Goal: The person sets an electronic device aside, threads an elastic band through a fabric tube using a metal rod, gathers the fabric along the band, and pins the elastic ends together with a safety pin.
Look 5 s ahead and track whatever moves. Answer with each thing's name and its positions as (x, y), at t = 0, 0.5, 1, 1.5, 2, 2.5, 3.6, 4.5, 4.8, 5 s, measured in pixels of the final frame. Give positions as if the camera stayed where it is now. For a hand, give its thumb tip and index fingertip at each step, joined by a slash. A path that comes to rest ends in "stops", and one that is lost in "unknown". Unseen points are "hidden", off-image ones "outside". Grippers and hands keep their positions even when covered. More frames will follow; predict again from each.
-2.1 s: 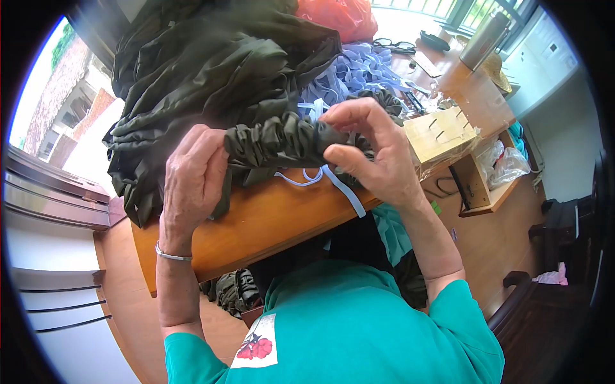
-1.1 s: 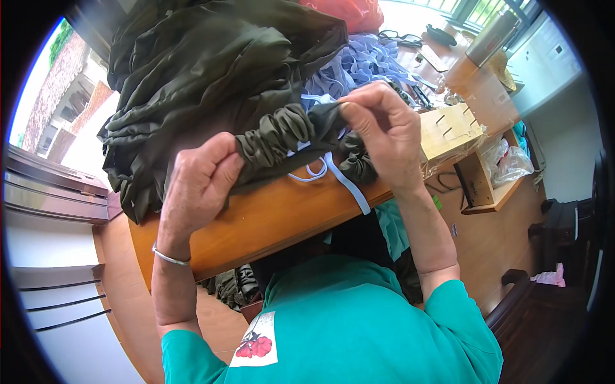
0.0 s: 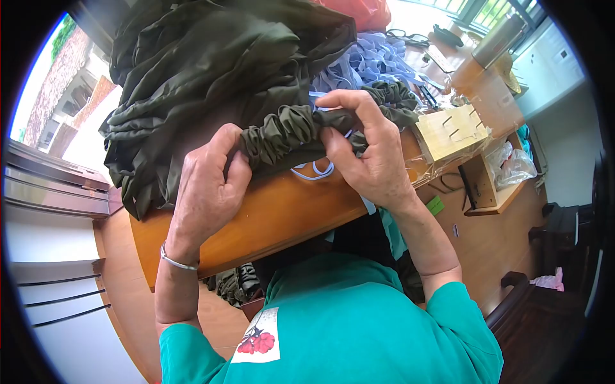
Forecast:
dark green fabric tube: (285, 132) (297, 134) (310, 156) (306, 169) (306, 177) (283, 136) (315, 166) (322, 176) (321, 171) (322, 175)
left hand: (240, 154)/(242, 150) (248, 164)/(249, 158) (258, 170)/(259, 173) (257, 173)/(260, 178) (278, 187)/(279, 194) (245, 169)/(256, 171) (279, 180)/(283, 191) (285, 188)/(287, 192) (282, 190)/(284, 194) (279, 194)/(279, 198)
right hand: (327, 132)/(324, 109) (335, 127)/(347, 116) (344, 154)/(341, 128) (330, 170)/(323, 128) (326, 179)/(333, 158) (378, 135)/(377, 131) (339, 168)/(336, 127) (352, 172)/(349, 156) (365, 153)/(362, 148) (374, 156)/(368, 147)

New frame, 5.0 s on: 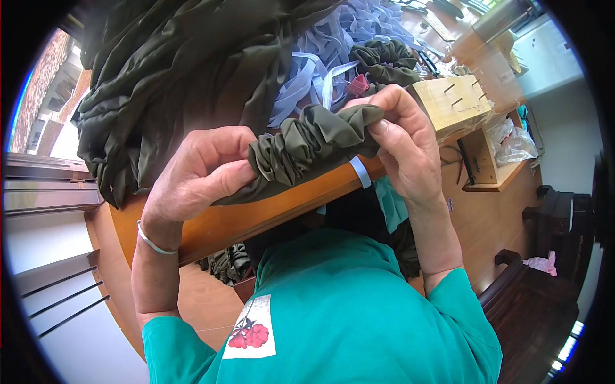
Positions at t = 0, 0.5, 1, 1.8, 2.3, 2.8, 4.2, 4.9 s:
dark green fabric tube: (307, 144) (310, 142) (309, 153) (307, 160) (302, 167) (309, 161) (309, 143) (301, 146)
left hand: (255, 169)/(257, 173) (260, 166)/(261, 171) (257, 172)/(262, 175) (254, 176)/(252, 180) (253, 181)/(250, 185) (255, 177)/(250, 180) (250, 168)/(254, 172) (247, 166)/(240, 170)
right hand: (371, 120)/(363, 109) (364, 116)/(362, 105) (354, 145)/(342, 124) (347, 145)/(333, 124) (337, 165)/(324, 131) (351, 132)/(337, 121) (360, 117)/(364, 107) (349, 131)/(351, 114)

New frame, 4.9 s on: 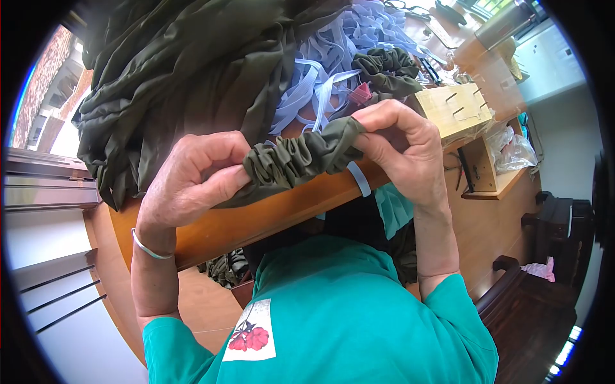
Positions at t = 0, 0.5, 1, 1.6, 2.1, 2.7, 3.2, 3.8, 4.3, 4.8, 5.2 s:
dark green fabric tube: (303, 156) (291, 201) (330, 201) (340, 194) (322, 161) (356, 149) (323, 128) (283, 137) (292, 140) (282, 146) (310, 127)
left hand: (249, 175)/(242, 179) (266, 194)/(268, 189) (279, 190)/(281, 189) (260, 189)/(305, 140) (289, 135)/(274, 142) (206, 27)/(309, 67) (263, 65)/(271, 65) (263, 142)/(258, 123) (248, 130)/(251, 112) (252, 142)/(266, 119) (286, 144)/(284, 107)
right hand: (351, 142)/(353, 125) (285, 222)/(266, 173) (377, 179)/(365, 170) (382, 173)/(364, 158) (384, 151)/(364, 145) (382, 113)/(356, 71) (381, 126)/(346, 90) (328, 138)/(276, 107) (337, 140)/(309, 122) (325, 143)/(281, 116) (353, 135)/(332, 122)

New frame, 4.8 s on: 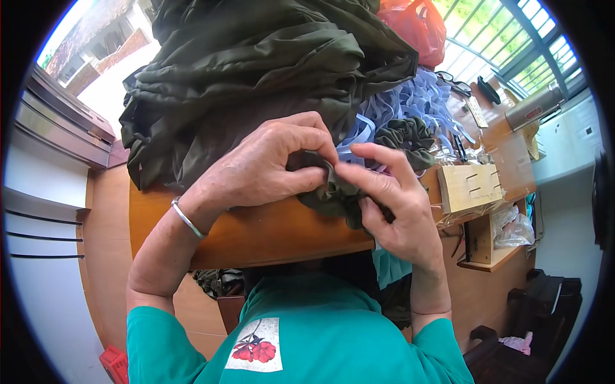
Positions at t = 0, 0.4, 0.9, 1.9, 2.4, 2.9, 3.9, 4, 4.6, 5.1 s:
dark green fabric tube: (336, 192) (362, 182) (359, 178) (362, 188) (364, 206) (366, 212) (367, 213) (367, 208) stops
light blue elastic band: hidden hidden (320, 146) hidden hidden (326, 175) (324, 171) (323, 169) (326, 163) (330, 166)
left hand: (311, 179)/(328, 164) (339, 190)/(344, 158) (322, 161)/(328, 145) (302, 161)/(319, 154) (324, 186)/(333, 168) (331, 199)/(337, 172) (337, 193)/(342, 177) (338, 187)/(342, 174) (344, 185)/(338, 170) (340, 177)/(341, 166)
right hand: (370, 198)/(347, 168) (392, 197)/(382, 184) (388, 196)/(378, 181) (398, 207)/(374, 174) (393, 213)/(373, 191) (396, 221)/(363, 194) (394, 222)/(367, 198) (395, 219)/(368, 195) (393, 219)/(368, 191) (392, 216)/(366, 187)

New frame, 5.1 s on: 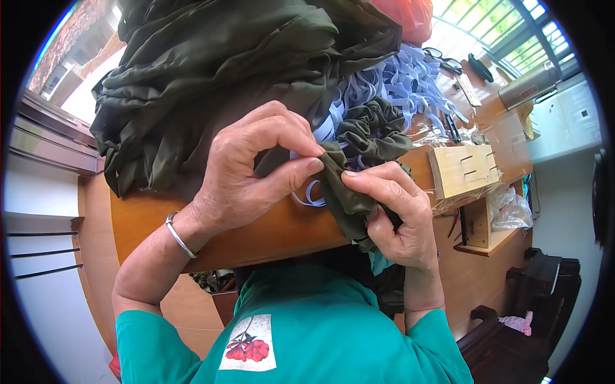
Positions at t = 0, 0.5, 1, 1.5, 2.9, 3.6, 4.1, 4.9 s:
dark green fabric tube: (346, 197) (347, 197) (351, 198) (347, 196) (360, 201) (358, 194) (347, 166) (330, 142)
left hand: (314, 169)/(312, 157) (316, 166)/(316, 155) (319, 177)/(322, 160) (315, 166)/(314, 157) (309, 186)/(303, 177) (286, 202)/(268, 203) (242, 199)/(249, 200) (242, 229)/(243, 227)
right hand: (377, 209)/(343, 179) (375, 205)/(341, 176) (375, 211)/(346, 182) (372, 208)/(342, 179) (355, 215)/(356, 163) (373, 203)/(373, 158) (398, 175)/(405, 123) (418, 121)/(414, 88)

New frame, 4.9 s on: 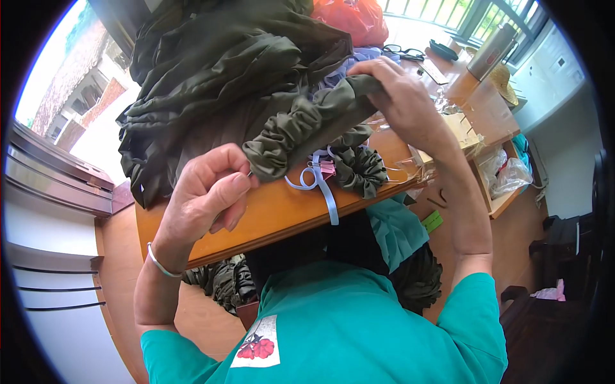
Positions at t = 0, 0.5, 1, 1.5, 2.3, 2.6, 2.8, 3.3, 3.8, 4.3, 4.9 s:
dark green fabric tube: (303, 125) (309, 145) (316, 153) (322, 156) (327, 154) (326, 155) (338, 152) (378, 130) (338, 158) (340, 125) (388, 93)
thin metal rod: (250, 175) (271, 176) (276, 186) (287, 183) (282, 182) (286, 180) (289, 179) (286, 176) (289, 180) hidden hidden
light blue elastic band: hidden hidden hidden hidden hidden hidden hidden (346, 136) (316, 158) (316, 114) (312, 90)
left hand: (244, 173)/(246, 182) (268, 174)/(267, 187) (273, 183)/(269, 195) (281, 187)/(279, 196) (271, 189)/(271, 200) (274, 189)/(272, 201) (272, 195)/(269, 204) (251, 202)/(250, 212) (266, 189)/(281, 162) (313, 128)/(314, 129) (249, 111)/(253, 112)
right hand: (363, 95)/(350, 72) (354, 112)/(332, 76) (359, 116)/(342, 91) (350, 122)/(326, 92) (352, 136)/(335, 108) (353, 117)/(344, 102) (362, 125)/(347, 102) (373, 116)/(372, 102) (350, 137)/(328, 127) (357, 104)/(320, 85) (394, 78)/(377, 67)

